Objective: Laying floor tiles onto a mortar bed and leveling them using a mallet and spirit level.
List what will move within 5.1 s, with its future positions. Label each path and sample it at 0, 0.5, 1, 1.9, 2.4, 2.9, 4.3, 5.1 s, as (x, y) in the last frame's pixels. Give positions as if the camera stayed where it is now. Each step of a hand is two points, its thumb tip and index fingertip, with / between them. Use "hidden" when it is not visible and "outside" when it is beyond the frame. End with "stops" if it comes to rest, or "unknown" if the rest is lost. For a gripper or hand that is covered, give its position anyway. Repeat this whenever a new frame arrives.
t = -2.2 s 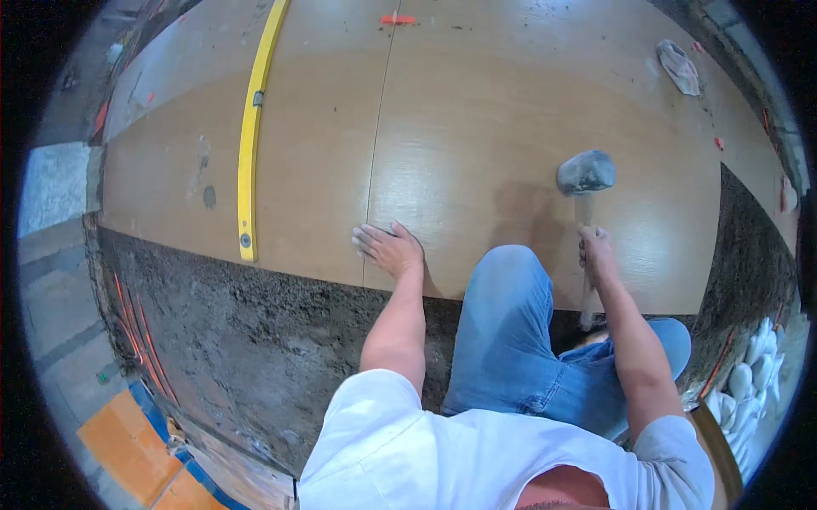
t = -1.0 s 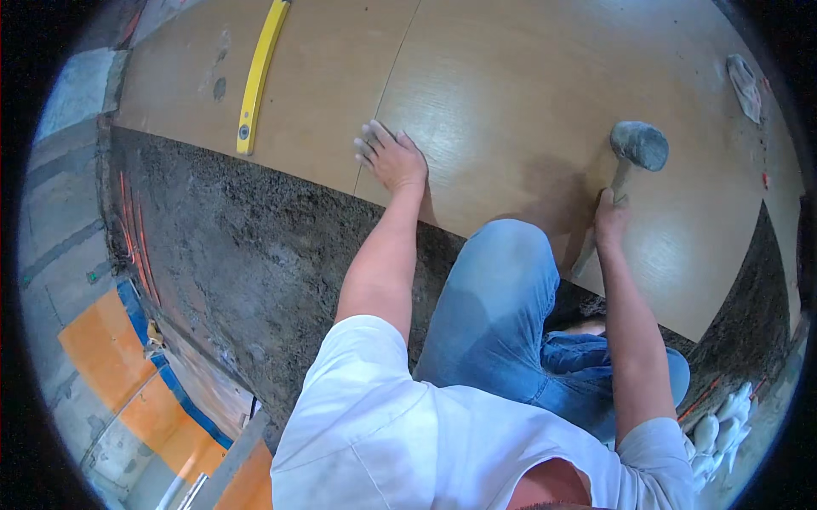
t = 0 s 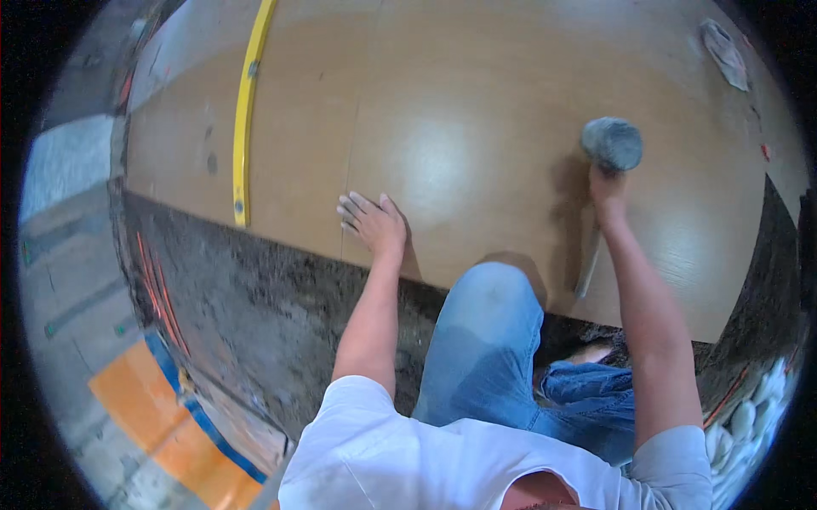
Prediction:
rubber mallet with wooden handle: (608, 171) (610, 186) (588, 117) (595, 136) (591, 130) (665, 142) stops
yellow spirit level: (251, 70) (251, 70) (251, 70) (252, 80) (265, 64) (304, 85) (701, 337) (726, 313)
left hand: (386, 192)/(350, 192) (427, 9)/(386, 1) (420, 1)/outside (254, 222)/(237, 217) (290, 218)/(277, 216) (550, 393)/(560, 337) (658, 224)/(668, 198) (719, 196)/(722, 173)
right hand: (593, 162)/(598, 164) (595, 186)/(600, 176) (572, 124)/(577, 125) (579, 132)/(585, 127) (577, 128)/(583, 122) (515, 229)/(518, 229) (642, 390)/(652, 383) (673, 366)/(678, 366)

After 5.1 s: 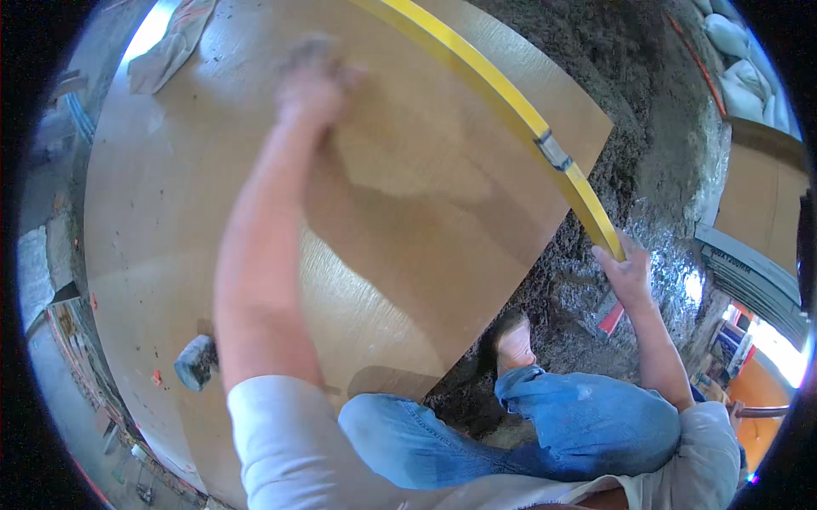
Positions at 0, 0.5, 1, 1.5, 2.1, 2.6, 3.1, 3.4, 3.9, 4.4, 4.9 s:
yellow spirit level: (553, 152) (511, 180) (496, 170) (484, 172) (495, 176) (498, 181) (493, 182) (492, 180) (489, 178) (493, 177) (501, 181)
left hand: (363, 83)/(336, 64) (522, 278)/(523, 254) (389, 85)/(328, 66) (334, 187)/(296, 166) (329, 208)/(290, 193) (352, 112)/(356, 70) (345, 110)/(352, 71) (345, 108)/(351, 69) (346, 105)/(321, 68) (341, 106)/(298, 80) (272, 124)/(234, 123)
right hand: (598, 251)/(609, 229) (579, 261)/(583, 237) (565, 243)/(570, 228) (536, 229)/(548, 217) (545, 231)/(550, 214) (548, 232)/(552, 217) (550, 236)/(553, 219) (548, 235)/(553, 219) (544, 234)/(552, 218) (536, 233)/(550, 201) (563, 246)/(577, 209)

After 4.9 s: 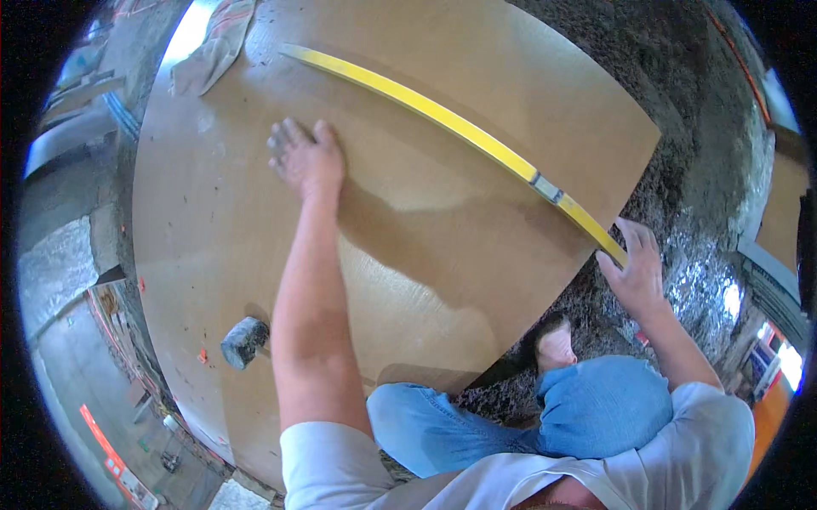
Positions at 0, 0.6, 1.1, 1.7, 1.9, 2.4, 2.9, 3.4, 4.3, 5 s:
yellow spirit level: (546, 187) (542, 183) (534, 176) (531, 173) (531, 173) (531, 173) (531, 173) (531, 171) hidden (578, 242)
left hand: (321, 125)/(282, 123) (275, 149)/(245, 154) (291, 160)/(260, 157) (376, 274)/(338, 254) (375, 270)/(339, 251) (372, 267)/(337, 248) (375, 271)/(341, 251) (376, 275)/(344, 257) unknown
right hand: (605, 255)/(620, 218) (593, 242)/(601, 225) (588, 236)/(597, 217) (580, 280)/(590, 254) (598, 305)/(594, 293) (631, 256)/(596, 252) (627, 262)/(604, 258) (636, 245)/(608, 244) (652, 351)/(692, 308) (612, 292)/(605, 254)

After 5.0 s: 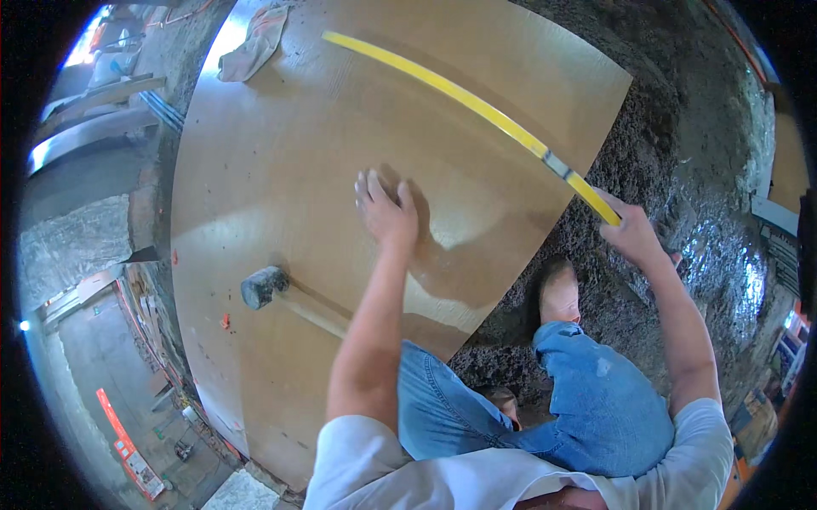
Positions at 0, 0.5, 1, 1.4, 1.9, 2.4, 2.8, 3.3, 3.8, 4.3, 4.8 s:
rubber mallet with wooden handle: (291, 303) (291, 303) (291, 303) (291, 303) (301, 287) (518, 245) (519, 257) (457, 192) (401, 132) (386, 126) (386, 126)
yellow spirit level: (557, 164) (519, 119) (513, 112) (510, 110) (500, 111) stops
right hand: (610, 227)/(597, 190) (578, 175)/(579, 153) (577, 168)/(580, 143) (581, 170)/(586, 140) (505, 263)/(505, 231) (570, 293)/(567, 276) (526, 271)/(530, 279) (462, 199)/(468, 202) (401, 135)/(408, 152) (410, 34)/(414, 13) outside

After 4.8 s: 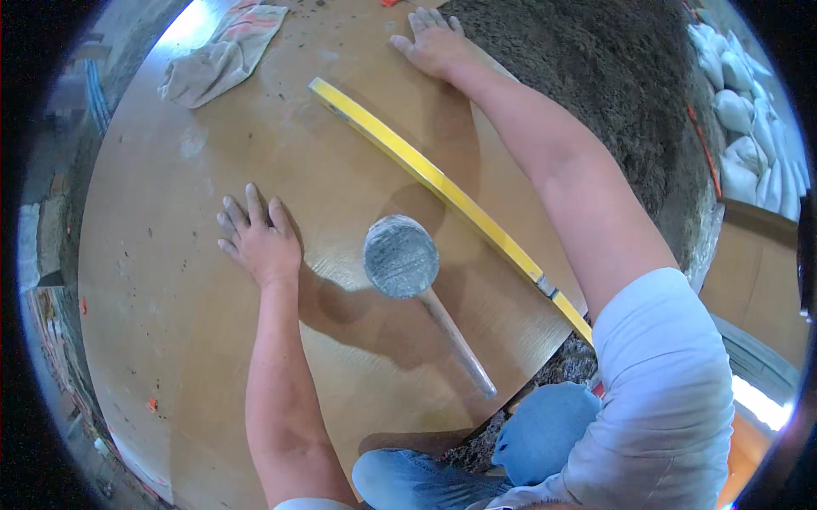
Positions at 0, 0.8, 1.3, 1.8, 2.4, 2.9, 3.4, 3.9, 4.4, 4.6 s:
rubber mallet with wooden handle: (425, 295) (433, 280) (401, 303) (236, 442) (246, 437) (262, 429) (252, 432) (365, 458) outside outside
right hand: (397, 38)/(412, 12) (438, 290)/(435, 284) (426, 280)/(426, 270) (237, 426)/(254, 422) (255, 420)/(271, 414) (278, 413)/(291, 401) (316, 426)/(336, 412) (425, 462)/(437, 451) outside outside

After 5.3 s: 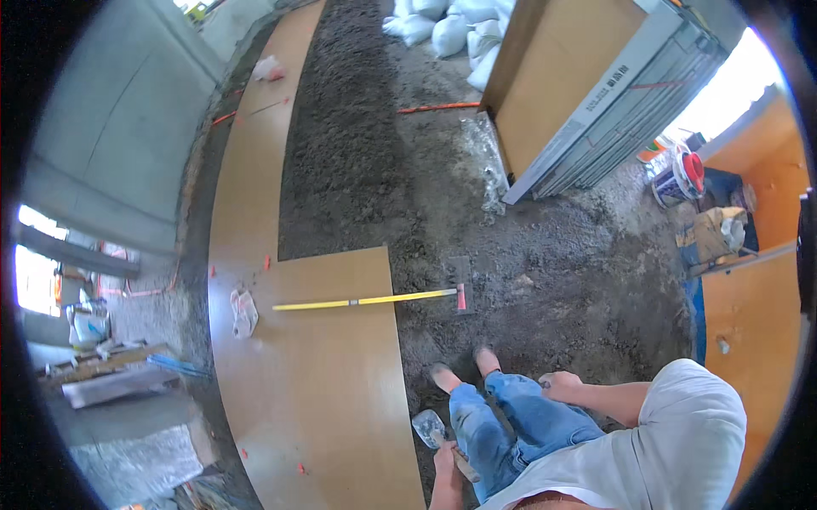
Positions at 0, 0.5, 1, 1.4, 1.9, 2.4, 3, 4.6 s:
rubber mallet with wooden handle: (443, 445) (439, 421) (424, 425) (419, 455) (431, 403) (431, 327) (396, 280) (325, 261)
notched trowel with red handle: (460, 295) (460, 295) (460, 295) (459, 292) (547, 304) (563, 216) (465, 127) (390, 123)
left hand: (451, 442)/(456, 445) (452, 432)/(450, 435) (442, 431)/(442, 435) (445, 447)/(440, 446) (451, 395)/(449, 399) (442, 307)/(445, 309) (400, 259)/(407, 261) unknown
right hand: (538, 394)/(539, 386) (510, 431)/(524, 419) (489, 395)/(495, 396) (454, 303)/(459, 304) (552, 317)/(562, 323) (564, 224)/(574, 239) (481, 129)/(487, 130) (402, 117)/(410, 114)

